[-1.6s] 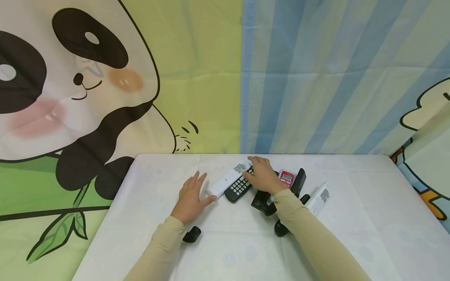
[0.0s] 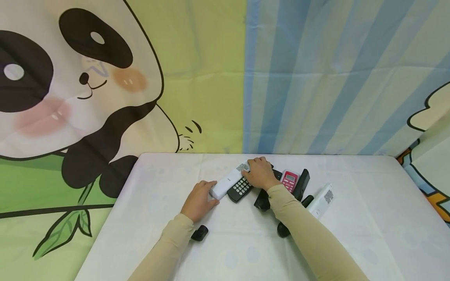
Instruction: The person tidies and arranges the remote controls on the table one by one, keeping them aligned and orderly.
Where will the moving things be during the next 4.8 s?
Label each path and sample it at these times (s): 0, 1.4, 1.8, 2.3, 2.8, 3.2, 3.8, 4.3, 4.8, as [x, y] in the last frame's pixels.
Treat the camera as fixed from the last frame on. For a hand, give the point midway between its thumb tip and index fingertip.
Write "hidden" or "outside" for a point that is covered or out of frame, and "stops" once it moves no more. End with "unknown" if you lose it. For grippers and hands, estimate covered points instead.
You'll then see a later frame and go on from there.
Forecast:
white remote with colored buttons: [231, 180] [227, 177] [225, 178] [221, 180] [217, 180] [213, 181] [209, 183] [204, 184] [200, 185]
left hand: [215, 193] [210, 193] [210, 196] [209, 200] [206, 202] [202, 203] [197, 202] [191, 203] [187, 204]
right hand: [244, 167] [238, 158] [235, 157] [231, 158] [227, 160] [223, 161] [217, 162] [212, 164] [207, 164]

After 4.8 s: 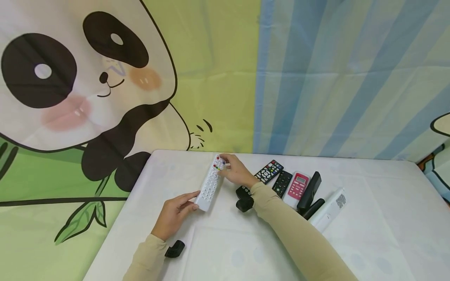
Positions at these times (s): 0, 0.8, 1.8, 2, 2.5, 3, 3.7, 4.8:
white remote with colored buttons: [210, 183] [205, 184] [202, 185] [202, 186] [201, 185] [200, 186] [203, 183] [203, 183]
left hand: [196, 201] [190, 199] [189, 201] [188, 202] [188, 202] [186, 201] [190, 194] [224, 183]
right hand: [217, 163] [211, 165] [205, 169] [204, 169] [205, 169] [213, 160] [229, 157] [253, 157]

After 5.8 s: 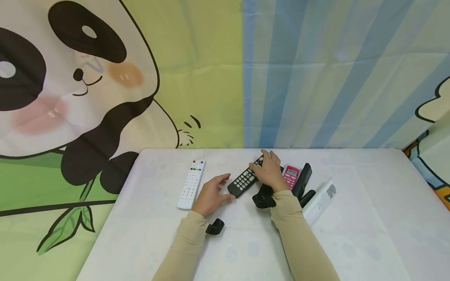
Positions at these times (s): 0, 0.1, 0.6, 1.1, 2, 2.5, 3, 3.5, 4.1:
black remote with white buttons: [248, 177] [248, 177] [248, 176] [248, 175] [246, 175] [243, 176] [238, 175] [229, 179] [219, 181]
left hand: [231, 186] [231, 187] [233, 188] [232, 190] [230, 190] [228, 192] [225, 194] [217, 197] [209, 200]

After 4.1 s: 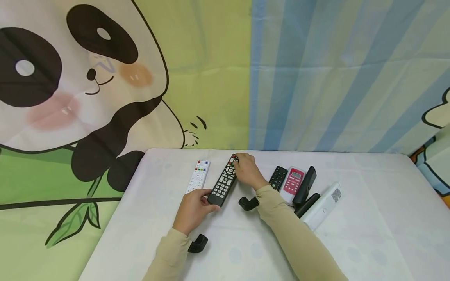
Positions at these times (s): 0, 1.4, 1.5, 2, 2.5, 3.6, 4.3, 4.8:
black remote with white buttons: [224, 180] [216, 184] stops
left hand: [213, 200] [209, 206] [208, 206] [208, 208] [208, 209] [206, 205] [207, 201] [212, 198]
right hand: [234, 157] [217, 160] [217, 160] [216, 162] [216, 162] [218, 161] [225, 160] [235, 159]

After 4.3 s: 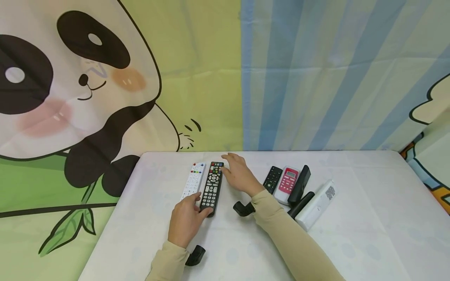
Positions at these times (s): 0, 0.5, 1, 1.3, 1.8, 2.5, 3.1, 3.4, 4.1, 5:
slim black remote with dark buttons: [271, 183] [271, 183] [271, 183] [271, 183] [271, 183] [271, 183] [271, 183] [264, 183] [264, 183] [255, 186]
left hand: [203, 203] [208, 199] [217, 197] [225, 196] [243, 195] [254, 197] [257, 199] [257, 200] [258, 201] [251, 202]
right hand: [220, 161] [230, 161] [240, 162] [248, 159] [259, 159] [263, 163] [263, 166] [263, 167] [263, 167] [256, 165]

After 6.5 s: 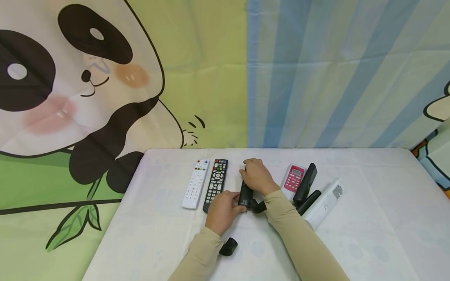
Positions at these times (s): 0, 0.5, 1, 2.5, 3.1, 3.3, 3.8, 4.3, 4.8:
slim black remote with dark buttons: [247, 188] [243, 188] [239, 188] [237, 188] stops
left hand: [242, 202] [238, 202] [234, 202] [232, 205] [231, 201] [231, 200] [236, 197] [249, 196] [261, 193]
right hand: [241, 166] [236, 167] [232, 167] [229, 168] [237, 166] [241, 166] [252, 166] [264, 161] [272, 160]

